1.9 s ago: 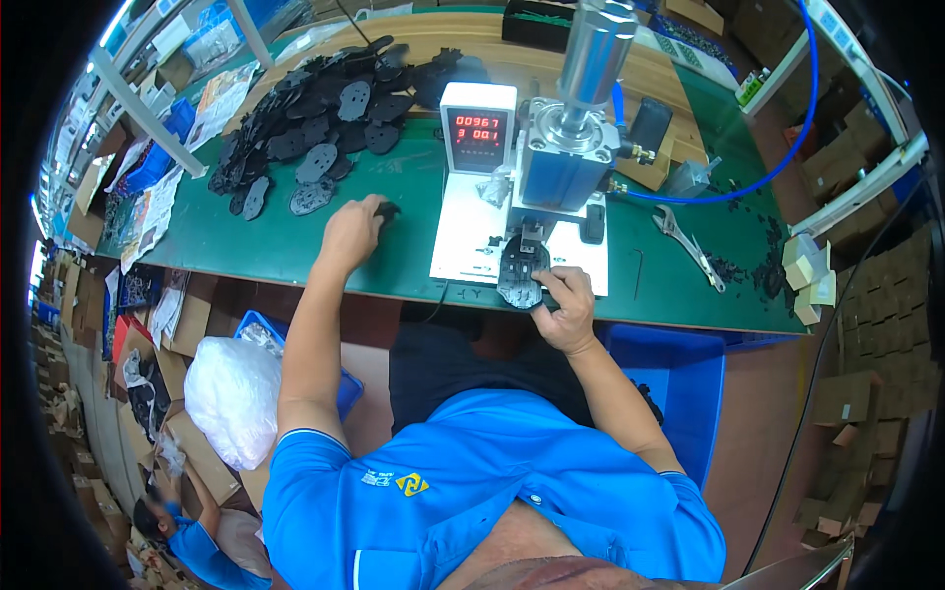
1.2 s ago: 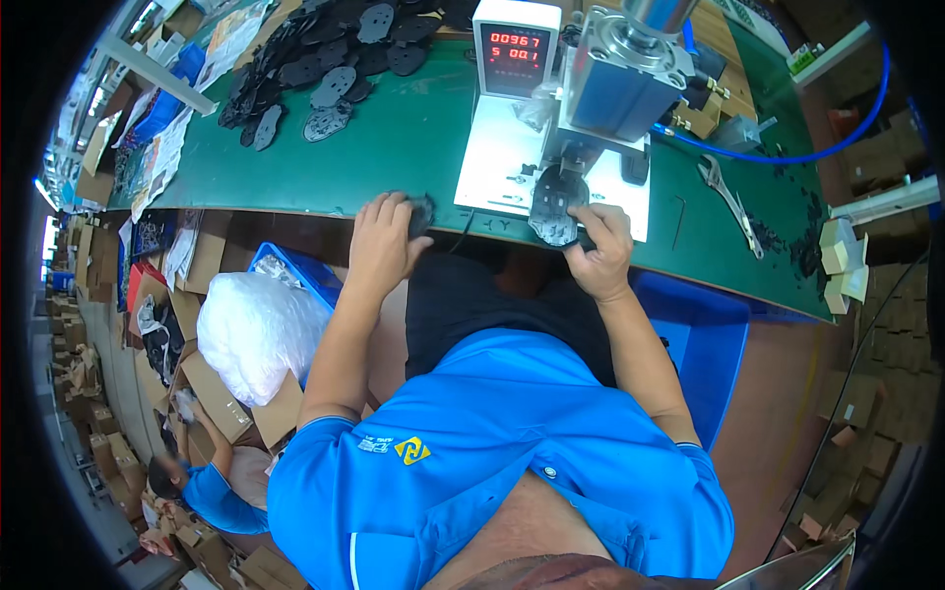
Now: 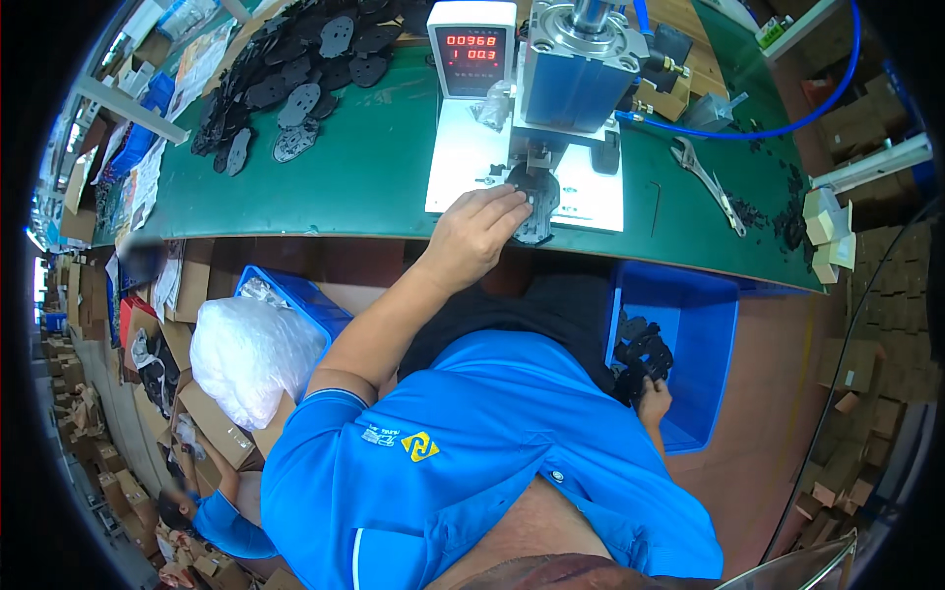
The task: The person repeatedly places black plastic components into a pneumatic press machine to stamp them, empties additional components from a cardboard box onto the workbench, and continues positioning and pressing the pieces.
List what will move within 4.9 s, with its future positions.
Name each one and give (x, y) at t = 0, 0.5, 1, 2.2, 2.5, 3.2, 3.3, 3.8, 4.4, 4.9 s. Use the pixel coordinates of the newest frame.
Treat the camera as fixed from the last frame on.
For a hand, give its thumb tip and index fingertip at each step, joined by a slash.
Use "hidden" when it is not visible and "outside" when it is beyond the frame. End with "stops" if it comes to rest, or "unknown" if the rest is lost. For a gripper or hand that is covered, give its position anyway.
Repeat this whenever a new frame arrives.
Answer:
black oval plastic plate: (533, 202) (541, 206) (540, 203) (532, 203) (575, 200) (633, 367) (629, 337) hidden hidden hidden
black oval plastic plate: (294, 142) (294, 142) (294, 142) (444, 214) (517, 219) (537, 202) stops
left hand: (510, 225)/(526, 205) (520, 224)/(531, 203) (418, 158)/(406, 121) (430, 237)/(439, 213) (487, 229)/(512, 213) (521, 220)/(540, 197) (515, 220)/(533, 195) (515, 219)/(531, 196) (406, 60)/(377, 34) (380, 82)/(377, 61)
right hand: (643, 382)/(651, 375) (595, 254)/(601, 221) (553, 231)/(552, 204) (545, 228)/(544, 200) (584, 220)/(586, 197) (635, 371)/(640, 365) (635, 332)/(638, 321) (557, 225)/(551, 204) (552, 235)/(552, 214) (555, 235)/(551, 213)

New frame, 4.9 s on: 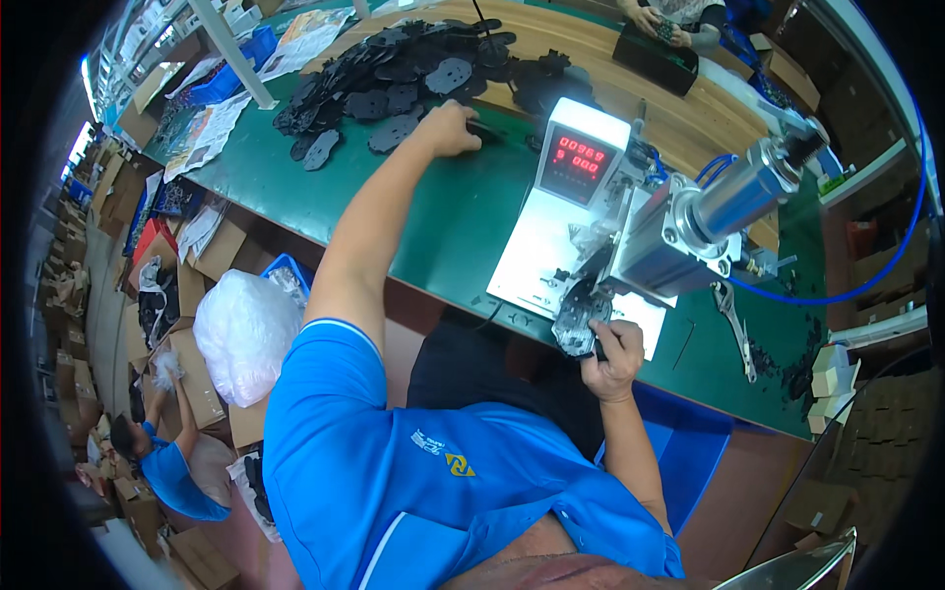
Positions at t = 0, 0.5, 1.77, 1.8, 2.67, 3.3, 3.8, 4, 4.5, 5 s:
black oval plastic plate: (582, 317) (582, 318) (634, 421) (636, 429) (621, 451) hidden hidden hidden hidden hidden
black oval plastic plate: (470, 130) (439, 207) (581, 306) (584, 306) (588, 308) (582, 323) (574, 311) (578, 311) stops
black oval plastic plate: hidden (457, 196) (444, 203) (444, 203) (444, 203) (444, 203) (430, 184) (451, 231) (458, 254) (446, 310)
left hand: (467, 140)/(470, 117) (443, 213)/(437, 191) (567, 333)/(584, 315) (569, 332)/(586, 313) (569, 332)/(590, 311) (553, 359)/(574, 323) (425, 208)/(420, 181) (427, 228)/(423, 200) (458, 279)/(453, 248) (443, 313)/(453, 295)
right hand: (587, 344)/(591, 323) (592, 338)/(593, 316) (634, 429)/(643, 416) (637, 439)/(646, 427) (627, 438)/(633, 428) (584, 345)/(591, 319) (576, 341)/(585, 318) (579, 341)/(589, 319) stops

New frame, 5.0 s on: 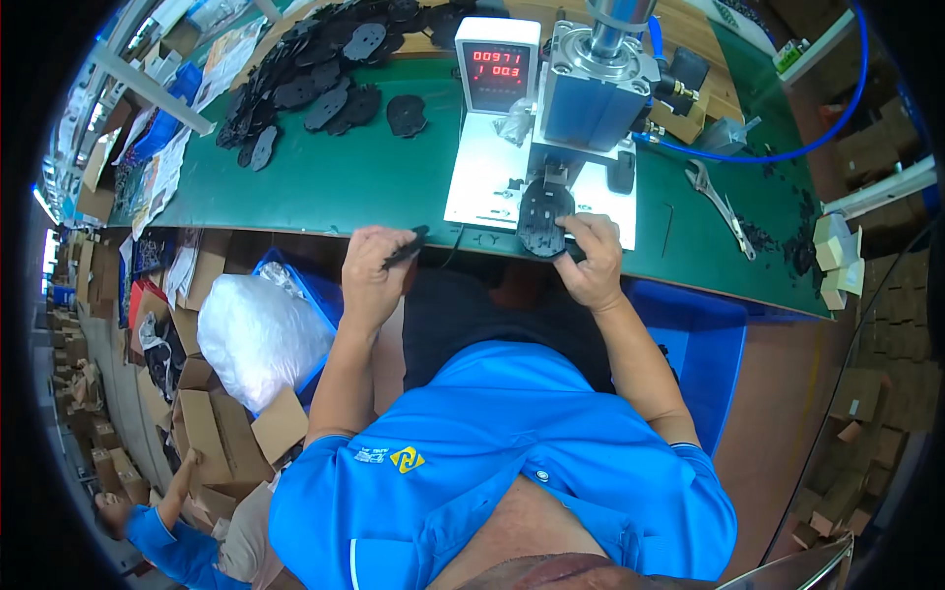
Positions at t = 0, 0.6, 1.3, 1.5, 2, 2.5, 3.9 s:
black oval plastic plate: (546, 217) (645, 351) hidden hidden hidden hidden hidden
black oval plastic plate: (405, 248) (545, 219) (543, 226) (544, 224) (542, 222) (542, 219) (644, 391)
black oval plastic plate: (406, 115) (406, 115) (406, 115) (406, 115) (402, 119) (419, 218) (545, 216)
left hand: (409, 257)/(412, 235) (526, 232)/(550, 214) (521, 243)/(548, 218) (519, 244)/(546, 218) (419, 144)/(405, 121) (425, 247)/(423, 218) (526, 236)/(542, 216)
right hand: (558, 248)/(559, 222) (648, 356)/(654, 344) (603, 274)/(608, 249) (568, 248)/(562, 219) (561, 249)/(555, 220) (562, 250)/(557, 221) (653, 391)/(654, 389)

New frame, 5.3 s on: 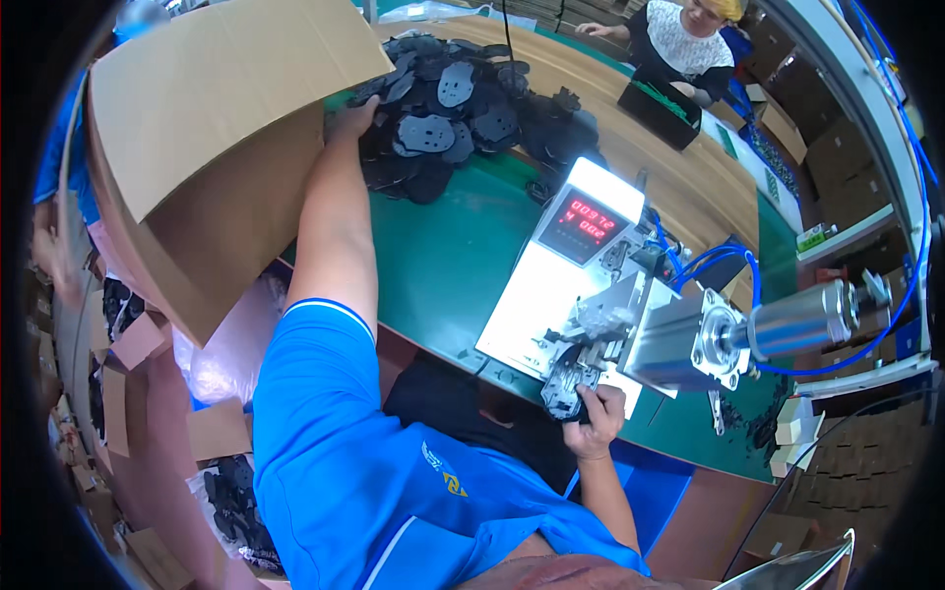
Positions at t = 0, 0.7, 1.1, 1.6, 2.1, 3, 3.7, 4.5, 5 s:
black oval plastic plate: hidden (440, 190) (454, 247) stops
large cardboard box: (222, 147) (222, 147) (222, 147) (218, 137) (233, 153) (260, 141) (267, 139) (270, 111) (249, 144)
left hand: (379, 92)/(347, 104) (432, 155)/(409, 141) (283, 208)/(306, 199) (269, 175)/(297, 177) (268, 189)/(310, 190) (316, 137)/(323, 130) (367, 175)/(347, 164) (260, 160)/(241, 183) (264, 155)/(244, 176)

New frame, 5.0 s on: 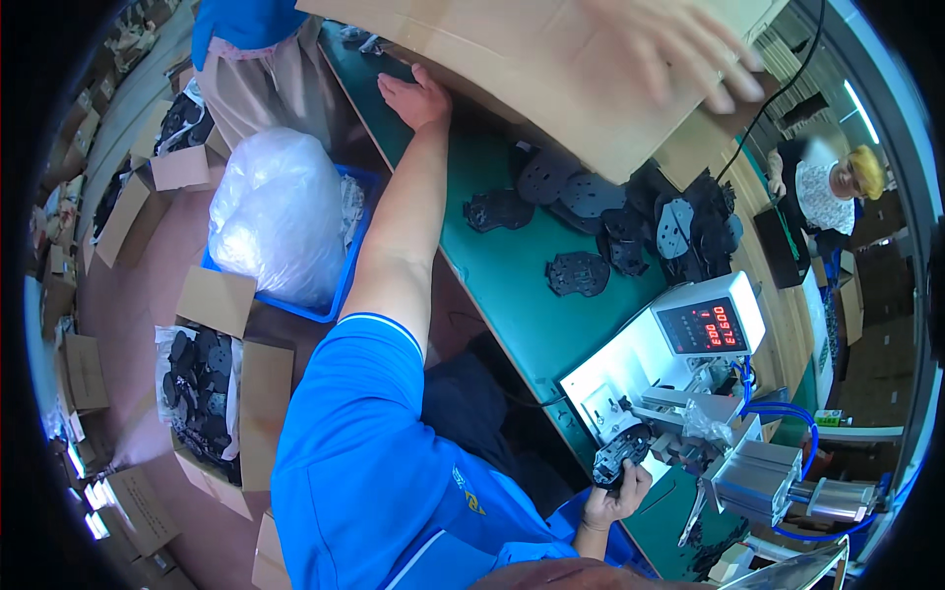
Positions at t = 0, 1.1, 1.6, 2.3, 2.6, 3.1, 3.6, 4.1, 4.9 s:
left hand: (416, 67)/(381, 75) (442, 68)/(417, 62) (464, 85)/(446, 66) (418, 52)/(442, 43) (455, 75)/(440, 77) (450, 57)/(434, 60) (444, 56)/(420, 58) (440, 62)/(409, 64) (445, 87)/(418, 82)

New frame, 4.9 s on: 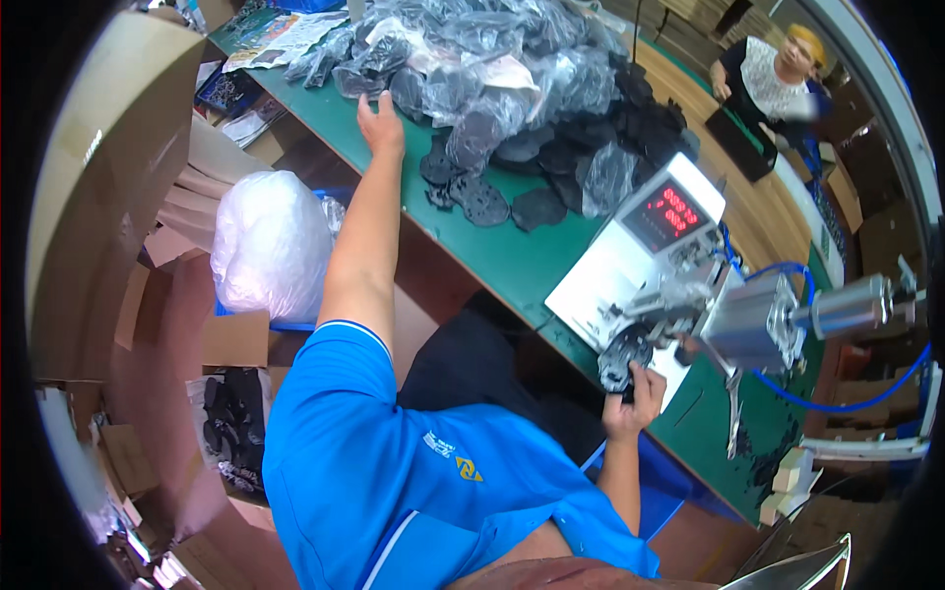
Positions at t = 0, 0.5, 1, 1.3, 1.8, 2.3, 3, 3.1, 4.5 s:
black oval plastic plate: (626, 358) (624, 355) (617, 346) (620, 352) (626, 350) (621, 479) hidden hidden hidden
black oval plastic plate: (537, 208) (537, 208) (537, 208) (537, 208) (537, 208) (537, 208) (537, 208) (537, 208) (519, 245)
black oval plastic plate: (480, 201) (480, 201) (499, 226) (494, 250) (490, 247) (520, 312) (626, 351) (627, 351) (569, 406)
left hand: (385, 93)/(363, 96) (481, 223)/(476, 190) (506, 259)/(503, 238) (492, 276)/(485, 252) (479, 279)/(500, 248) (501, 311)/(526, 312) (603, 366)/(606, 365) (604, 366)/(607, 365) (515, 274)/(514, 244)
right hand: (617, 385)/(632, 362) (619, 381)/(632, 360) (611, 378)/(625, 356) (611, 379)/(625, 358) (611, 379)/(630, 359) (613, 489)/(623, 481) (620, 443)/(640, 426) (624, 433)/(645, 414) (564, 412)/(568, 409)

